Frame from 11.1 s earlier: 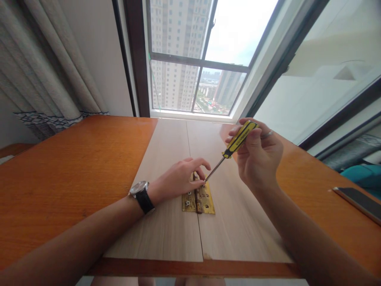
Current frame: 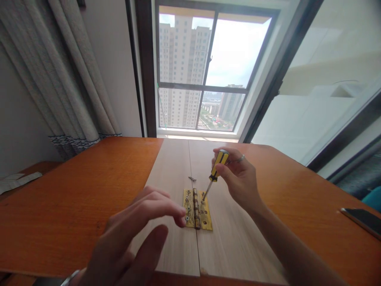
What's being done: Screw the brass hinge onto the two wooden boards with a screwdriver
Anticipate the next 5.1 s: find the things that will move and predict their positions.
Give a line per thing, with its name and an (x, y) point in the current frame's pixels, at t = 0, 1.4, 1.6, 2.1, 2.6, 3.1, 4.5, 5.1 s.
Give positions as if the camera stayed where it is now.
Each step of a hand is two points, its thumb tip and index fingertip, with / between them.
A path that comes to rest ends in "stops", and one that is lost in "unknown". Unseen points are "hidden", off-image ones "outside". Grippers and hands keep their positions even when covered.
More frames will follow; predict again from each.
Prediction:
small metal screw: (202, 202) hidden (198, 196) (196, 196) (196, 198) (197, 198) hidden hidden
left hand: (169, 209)/(183, 205) (214, 191)/(217, 193) (213, 188)/(217, 197) (212, 191)/(216, 200) (214, 195)/(213, 200) (212, 194)/(213, 202) stops
right hand: (213, 165)/(214, 152) (209, 169)/(213, 154) (220, 164)/(211, 157) (224, 162)/(214, 155) (220, 165)/(219, 155) (218, 168)/(223, 154) (223, 160)/(221, 149) (219, 162)/(219, 152)

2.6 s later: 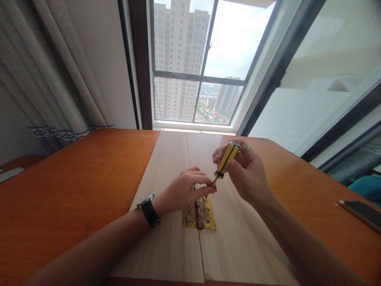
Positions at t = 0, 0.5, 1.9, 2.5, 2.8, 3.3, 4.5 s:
right hand: (229, 159)/(226, 147) (227, 162)/(232, 146) (231, 152)/(229, 140) (227, 155)/(226, 143) (233, 156)/(228, 137) (226, 158)/(233, 149) (232, 152)/(227, 142)

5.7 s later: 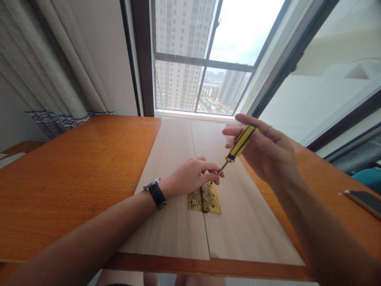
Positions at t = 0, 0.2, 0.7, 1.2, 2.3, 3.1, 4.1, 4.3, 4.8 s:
yellow and black screwdriver: (230, 157) (234, 159) (232, 158) (232, 160) (233, 160) (235, 154) (257, 151) (259, 152) (251, 155)
left hand: (220, 176)/(222, 184) (220, 176)/(224, 184) (219, 175)/(221, 184) (218, 178)/(224, 183) (218, 182)/(218, 183) (203, 164)/(212, 170) (215, 186)/(209, 187) (208, 162)/(209, 167) (198, 160)/(199, 165)
right hand: (253, 133)/(239, 121) (249, 141)/(251, 133) (268, 130)/(239, 124) (247, 138)/(247, 132) (253, 135)/(251, 131) (259, 131)/(262, 133) (278, 116)/(270, 126) (281, 115)/(268, 126) (264, 122)/(255, 132)

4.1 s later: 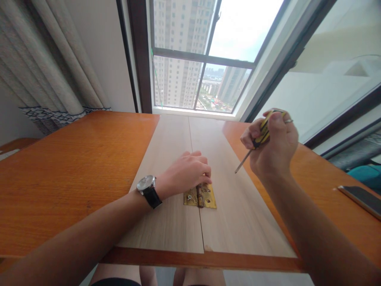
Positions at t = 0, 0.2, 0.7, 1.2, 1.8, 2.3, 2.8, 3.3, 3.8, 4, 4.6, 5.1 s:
yellow and black screwdriver: (253, 146) (255, 147) (247, 150) (233, 152) (232, 152) (229, 152) (230, 158) (225, 152) (232, 158) (243, 154) (255, 146) (253, 147)
small metal screw: hidden hidden (197, 158) (196, 159) (196, 159) (197, 159) (197, 159) (197, 159) (196, 159) (195, 157) (212, 181) (212, 186)
left hand: (211, 181)/(206, 183) (205, 158)/(206, 163) (195, 157)/(196, 161) (195, 158)/(197, 162) (194, 158)/(196, 162) (193, 158)/(196, 161) (193, 158)/(196, 162) (194, 157)/(196, 162) (192, 157)/(195, 161) (192, 155)/(194, 158) (213, 184)/(212, 187) (212, 189)/(209, 191)
right hand: (275, 110)/(267, 120) (277, 108)/(265, 121) (261, 116)/(251, 127) (265, 121)/(246, 131) (261, 123)/(245, 132) (248, 128)/(245, 109) (237, 147)/(247, 134) (240, 131)/(233, 121) (235, 132)/(250, 134) (263, 116)/(266, 124) (279, 107)/(277, 116) (279, 108)/(275, 116)

